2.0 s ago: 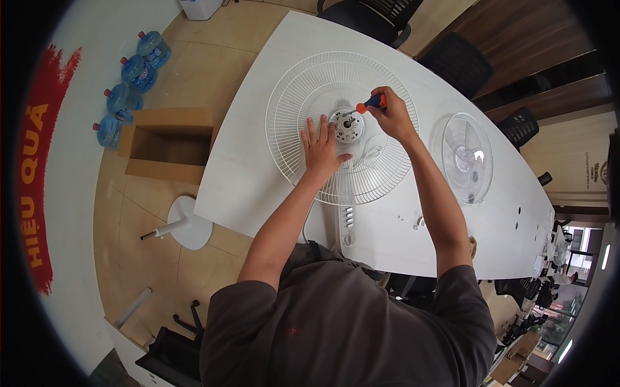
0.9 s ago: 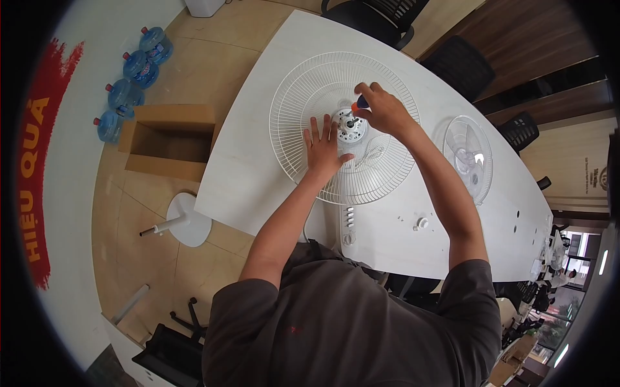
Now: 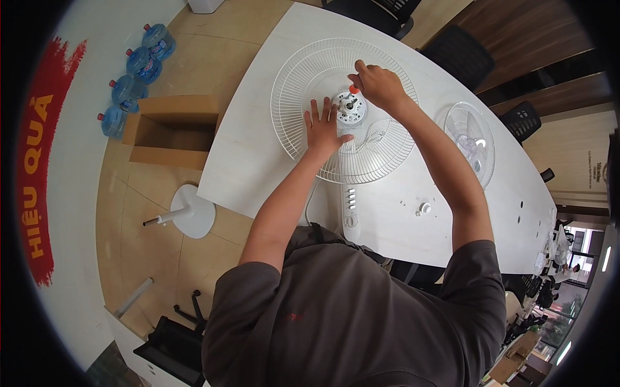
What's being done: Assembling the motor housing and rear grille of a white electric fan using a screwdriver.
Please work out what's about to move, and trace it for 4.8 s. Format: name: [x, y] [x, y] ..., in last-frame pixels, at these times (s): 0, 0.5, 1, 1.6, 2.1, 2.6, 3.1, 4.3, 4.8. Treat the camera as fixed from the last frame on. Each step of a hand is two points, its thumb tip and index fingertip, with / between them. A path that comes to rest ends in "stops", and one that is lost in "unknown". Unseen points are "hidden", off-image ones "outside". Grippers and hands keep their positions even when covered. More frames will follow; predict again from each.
right hand: [361, 85]/[362, 76] [355, 84]/[357, 70] [365, 87]/[367, 70] [359, 81]/[365, 61] [363, 85]/[369, 71] [362, 87]/[357, 71] [368, 92]/[365, 74] [366, 92]/[373, 84] [364, 90]/[364, 73]

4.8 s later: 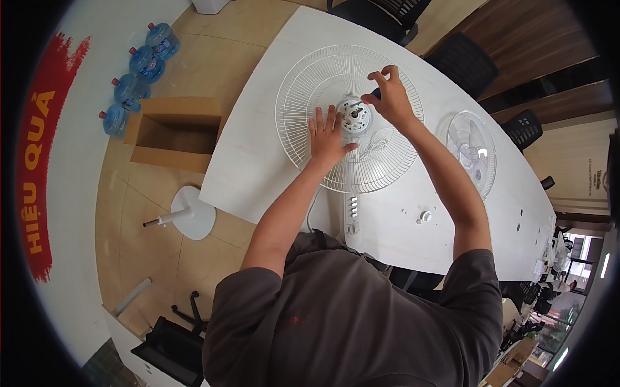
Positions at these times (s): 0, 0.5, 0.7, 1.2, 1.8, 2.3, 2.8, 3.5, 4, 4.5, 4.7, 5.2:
orange and blue screwdriver: [367, 100] [367, 96] [366, 98] [366, 98] [367, 97] [367, 96] [368, 97] [385, 95] [429, 147] [439, 265] [429, 272] [436, 227]
small metal screw: hidden hidden hidden hidden hidden hidden hidden hidden [371, 150] [389, 222] [387, 212] hidden
right hand: [369, 98]/[369, 81] [370, 96]/[373, 82] [371, 95]/[372, 87] [369, 94]/[375, 82] [373, 92]/[373, 80] [375, 96]/[372, 80] [375, 91]/[377, 81] [396, 91]/[402, 85] [447, 153]/[449, 149] [450, 271]/[449, 270] [440, 278]/[438, 278] [448, 231]/[448, 230]

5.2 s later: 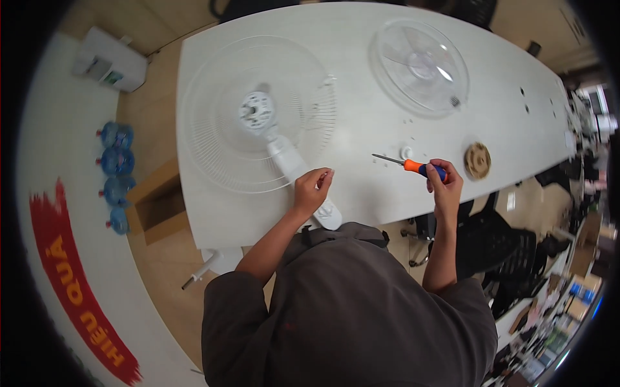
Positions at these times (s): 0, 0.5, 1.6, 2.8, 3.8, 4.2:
orange and blue screwdriver: [413, 166] [261, 113] [254, 103] [243, 111] [245, 103] [255, 100]
left hand: [333, 173]/[330, 171] [288, 138]/[270, 126] unknown
right hand: [427, 166]/[429, 163] [273, 110]/[270, 94] [261, 99]/[249, 92] [240, 109]/[230, 97] [240, 101]/[237, 87] [250, 94]/[247, 76]

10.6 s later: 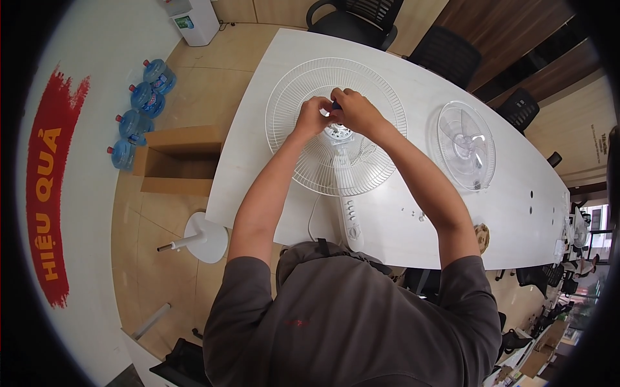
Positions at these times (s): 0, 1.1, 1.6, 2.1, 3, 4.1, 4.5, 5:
orange and blue screwdriver: [335, 106] [435, 138] [447, 249] [423, 257] [427, 235] stops
small metal screw: hidden [367, 146] [396, 211] [405, 206] hidden hidden hidden hidden
left hand: [337, 120]/[331, 110] [366, 148]/[362, 141] [397, 226]/[399, 220] [399, 213]/[403, 206] [282, 203]/[276, 197] [270, 140]/[272, 135] [270, 134]/[272, 129] [270, 122]/[273, 120]
right hand: [337, 117]/[337, 101] [443, 148]/[448, 141] [449, 261]/[446, 262] [422, 270]/[418, 270] [419, 240]/[428, 246] [399, 146]/[397, 142] [396, 153]/[394, 149] [393, 161]/[394, 157]

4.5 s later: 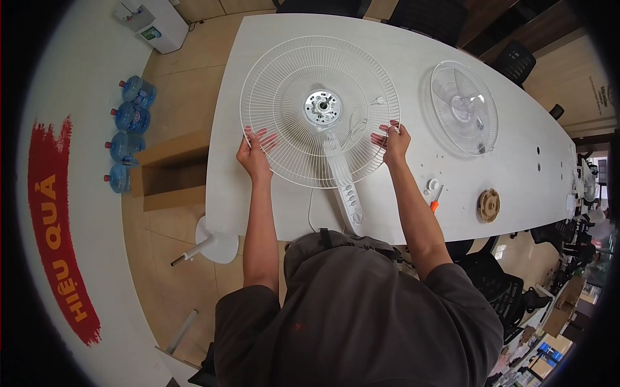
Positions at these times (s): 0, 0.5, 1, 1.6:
left hand: [251, 132]/[253, 126] [248, 119]/[252, 115] [250, 124]/[253, 119] [255, 133]/[255, 125]

